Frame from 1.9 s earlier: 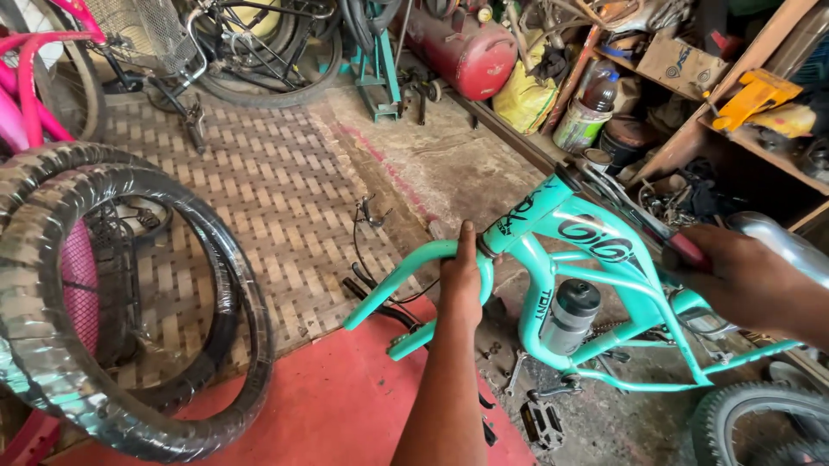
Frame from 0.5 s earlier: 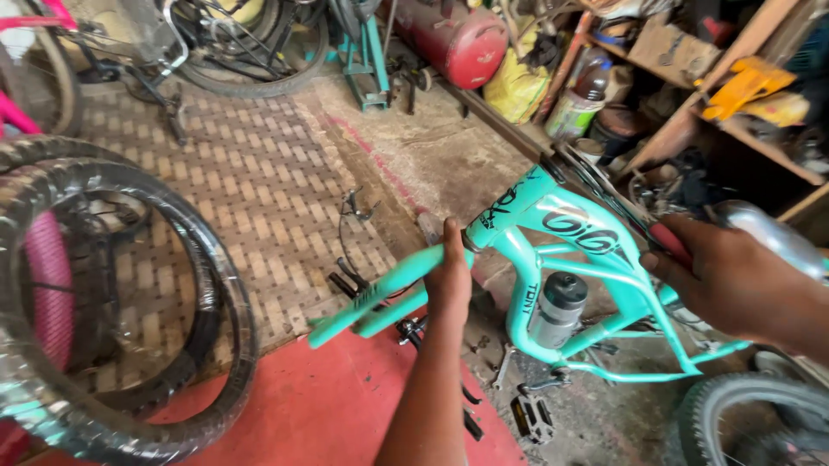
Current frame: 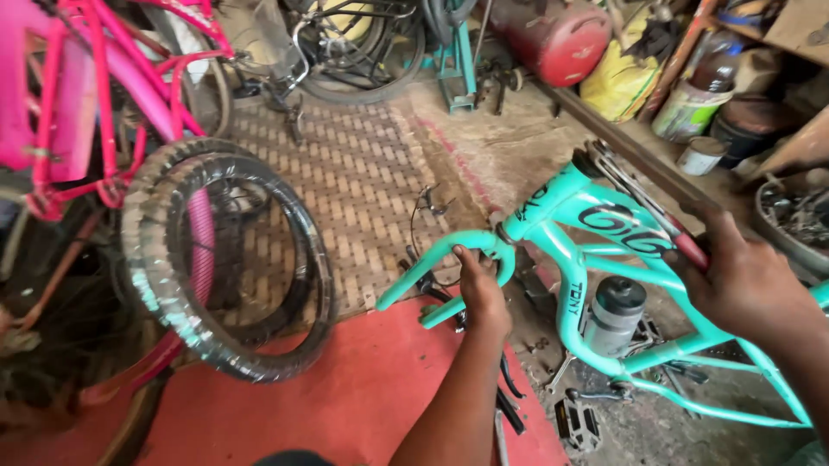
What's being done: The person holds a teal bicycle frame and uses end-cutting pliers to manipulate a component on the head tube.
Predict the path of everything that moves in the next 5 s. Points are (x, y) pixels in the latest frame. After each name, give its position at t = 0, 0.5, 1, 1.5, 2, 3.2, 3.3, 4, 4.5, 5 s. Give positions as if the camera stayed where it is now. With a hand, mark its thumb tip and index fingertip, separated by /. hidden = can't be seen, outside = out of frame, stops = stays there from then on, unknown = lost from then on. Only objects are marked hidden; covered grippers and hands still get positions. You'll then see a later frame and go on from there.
teal bicycle fork: (443, 269) (477, 286) (468, 283) (455, 302) (463, 298) (459, 271) (458, 273) (455, 273) (446, 284) (437, 266)
teal bicycle frame: (619, 265) (638, 270) (646, 266) (652, 272) (649, 271) (640, 264) (641, 266) (633, 262) stops
left hand: (453, 249)/(473, 245) (468, 210)/(505, 241) (527, 268)/(481, 235) (495, 281)/(486, 265) (516, 307)/(497, 282) (533, 256)/(462, 242) (533, 252)/(453, 236) (510, 264)/(496, 255) (479, 271)/(481, 255) (468, 218)/(482, 231)
right hand: (666, 261)/(687, 221) (681, 258)/(686, 230) (684, 255)/(687, 227) (695, 257)/(693, 221) (686, 253)/(684, 223) (671, 246)/(679, 225) (671, 246)/(680, 225) (667, 246)/(673, 224) stops

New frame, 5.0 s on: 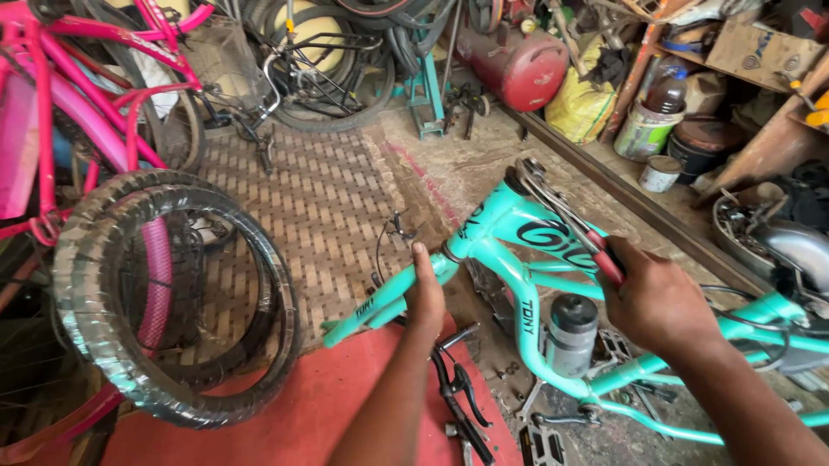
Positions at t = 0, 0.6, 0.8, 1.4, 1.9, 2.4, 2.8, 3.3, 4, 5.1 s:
teal bicycle fork: (391, 294) (407, 293) (407, 290) (413, 307) (397, 315) (400, 316) (397, 316) (398, 308) (397, 305) (389, 323)
teal bicycle frame: (573, 286) (573, 289) (575, 291) (584, 295) (579, 291) (577, 293) (573, 291) (578, 293) (580, 297) (574, 303)
left hand: (420, 244)/(438, 257) (412, 264)/(448, 267) (415, 245)/(451, 265) (478, 291)/(435, 256) (433, 294)/(435, 271) (455, 307)/(453, 294) (407, 258)/(424, 252) (427, 225)/(464, 265) (457, 287)/(400, 254) (438, 297)/(444, 291)

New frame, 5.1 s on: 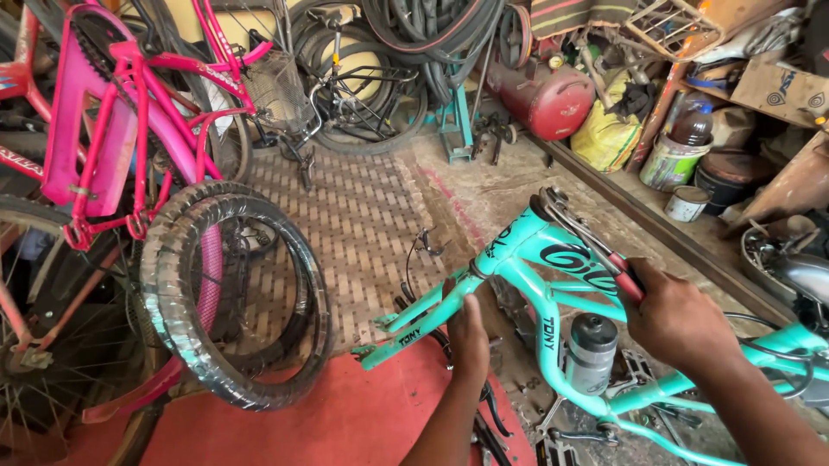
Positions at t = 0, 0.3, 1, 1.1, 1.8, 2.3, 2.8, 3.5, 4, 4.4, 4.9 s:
teal bicycle fork: (421, 318) (419, 310) (437, 299) (436, 300) (450, 313) (440, 302) (435, 321) (428, 312) (429, 307) (433, 309) (424, 311)
left hand: (467, 297)/(471, 293) (460, 273)/(465, 258) (434, 265)/(457, 280) (436, 277)/(468, 277) (459, 258)/(459, 283) (478, 299)/(461, 256) (482, 297)/(472, 274) (437, 282)/(462, 280) (455, 253)/(478, 283) (493, 285)/(437, 263) (473, 308)/(464, 303)

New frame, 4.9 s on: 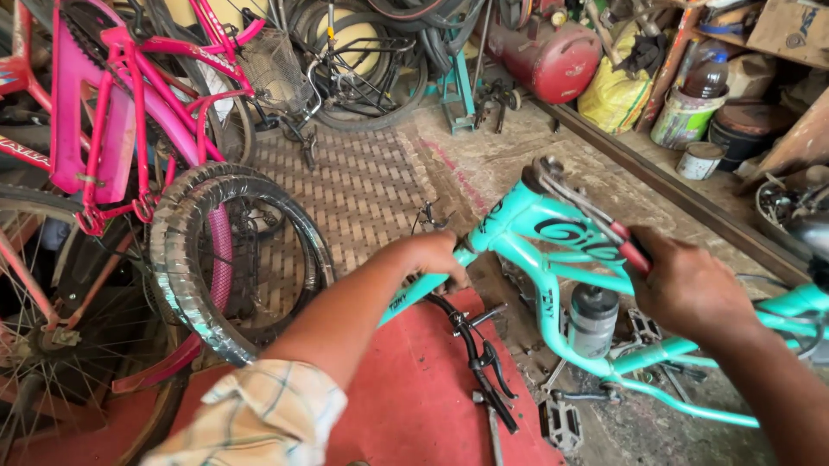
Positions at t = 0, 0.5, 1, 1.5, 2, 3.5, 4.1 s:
teal bicycle fork: (417, 287) (420, 291) (425, 279) (431, 273) (443, 293) (420, 295) (425, 281)
left hand: (466, 283)/(458, 278) (442, 283)/(457, 282) (435, 225)/(450, 250) (430, 245)/(468, 253) (451, 234)/(465, 261) (439, 250)/(462, 253) (453, 222)/(473, 263)
right hand: (627, 262)/(629, 234) (617, 255)/(624, 235) (614, 260)/(622, 235) (617, 259)/(627, 239) (614, 252)/(622, 240) stops

